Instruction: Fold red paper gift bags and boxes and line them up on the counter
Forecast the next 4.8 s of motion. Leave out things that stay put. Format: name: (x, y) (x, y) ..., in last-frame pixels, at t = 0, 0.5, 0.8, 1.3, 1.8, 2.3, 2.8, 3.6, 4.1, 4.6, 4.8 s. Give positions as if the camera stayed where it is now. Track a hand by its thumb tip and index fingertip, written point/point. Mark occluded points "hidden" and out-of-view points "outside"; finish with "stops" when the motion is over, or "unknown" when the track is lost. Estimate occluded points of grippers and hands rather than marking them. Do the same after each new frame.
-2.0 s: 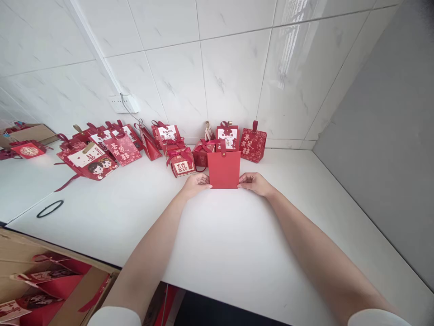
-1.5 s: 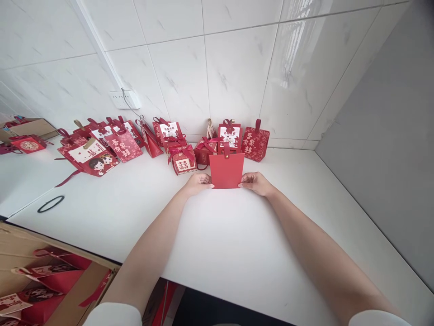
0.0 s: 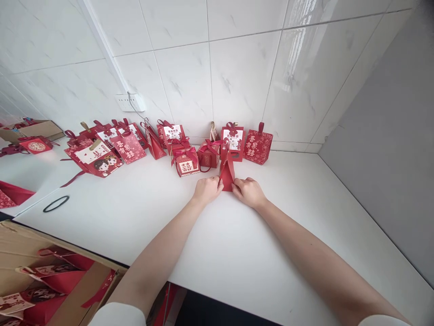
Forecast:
left hand: (221, 181)/(217, 183) (220, 187)/(217, 191) (221, 188)/(218, 191) (225, 178)/(219, 179) (224, 179)/(219, 184) (221, 184)/(218, 186) (221, 185)/(218, 189) (222, 186)/(218, 187) (221, 188)/(218, 191) (221, 187)/(220, 189) (221, 192)/(218, 195)

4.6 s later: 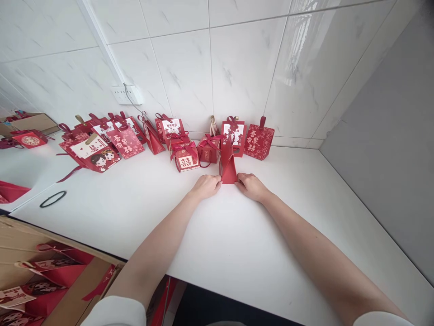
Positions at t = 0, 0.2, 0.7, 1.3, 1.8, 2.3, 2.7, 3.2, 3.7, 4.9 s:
plain red gift bag with window: (229, 166) (226, 166) (226, 167) (226, 169) (224, 171) (222, 168) (220, 174) (228, 170) (228, 168) (226, 166)
left hand: (221, 182)/(219, 185) (220, 187)/(218, 191) (224, 179)/(220, 182) (224, 171)/(220, 173) (223, 172)/(218, 180) (226, 181)/(223, 184) (203, 164)/(202, 159) (215, 178)/(216, 176) (225, 174)/(221, 177) (222, 183)/(220, 188)
right hand: (237, 182)/(239, 184) (238, 183)/(240, 186) (236, 179)/(239, 184) (230, 174)/(234, 178) (227, 174)/(232, 178) (233, 171)/(234, 172) (235, 171)/(228, 166) (241, 170)/(241, 162) (231, 173)/(234, 176) (236, 181)/(238, 186)

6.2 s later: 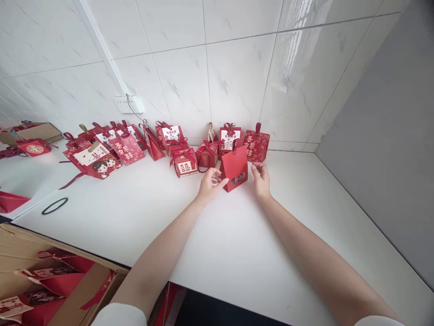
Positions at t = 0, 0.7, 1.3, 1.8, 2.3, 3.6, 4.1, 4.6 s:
plain red gift bag with window: (235, 169) (228, 166) (223, 167) (227, 161) (228, 164) (206, 178) (19, 209) outside
left hand: (227, 179)/(220, 174) (218, 182)/(216, 181) (215, 172)/(216, 162) unknown
right hand: (253, 166)/(252, 165) (243, 174)/(241, 174) (235, 177)/(243, 160) (247, 174)/(237, 165) (240, 174)/(237, 162) (228, 191)/(223, 188) (230, 193)/(228, 191) (231, 195)/(230, 188)

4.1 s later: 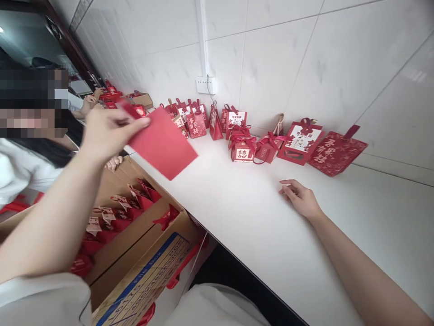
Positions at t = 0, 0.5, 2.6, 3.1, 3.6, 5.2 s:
plain red gift bag with window: (163, 143) (81, 223) hidden (162, 200) hidden hidden
red gift box with ribbon bow and cream label: (243, 149) (243, 149) (243, 149) (243, 149) hidden (176, 140)
left hand: (149, 120)/(137, 129) (73, 206)/(59, 214) unknown

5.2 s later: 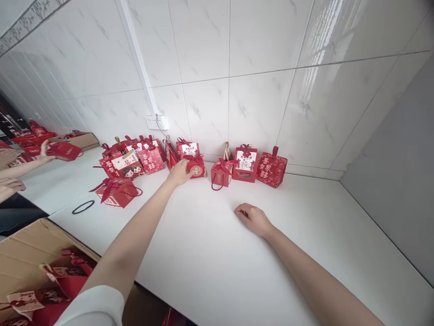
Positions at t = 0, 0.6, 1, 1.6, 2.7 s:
red gift box with ribbon bow and cord handle: (222, 174) (226, 181) (221, 207) (223, 210) (223, 210)
left hand: (194, 172)/(189, 161) (230, 182)/(227, 165) (210, 200)/(214, 187) (214, 191)/(216, 188) (216, 197)/(211, 199)
right hand: (240, 212)/(235, 215) (239, 210)/(235, 213) (246, 203)/(243, 204) (253, 194)/(248, 202) (237, 196)/(241, 203)

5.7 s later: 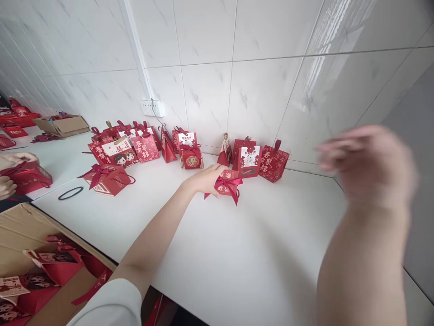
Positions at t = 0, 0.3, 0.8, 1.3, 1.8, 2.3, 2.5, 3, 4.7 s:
red gift box with ribbon bow and cord handle: (227, 184) (225, 184) (224, 181) (222, 183) (226, 185) (223, 192) (223, 193) (225, 196) (227, 188)
left hand: (222, 198)/(230, 172) (221, 194)/(228, 168) (223, 183)/(223, 167) (216, 176)/(210, 177) (222, 178)/(218, 168) (228, 179)/(221, 171) (229, 183)/(225, 178) (233, 187)/(229, 182) (215, 187)/(223, 179)
right hand: (296, 149)/(287, 144) (226, 177)/(232, 160) (226, 180)/(230, 168) (224, 182)/(228, 173) (237, 170)/(230, 174) (243, 166)/(243, 183) (235, 181)/(240, 187) (240, 174)/(245, 174) unknown

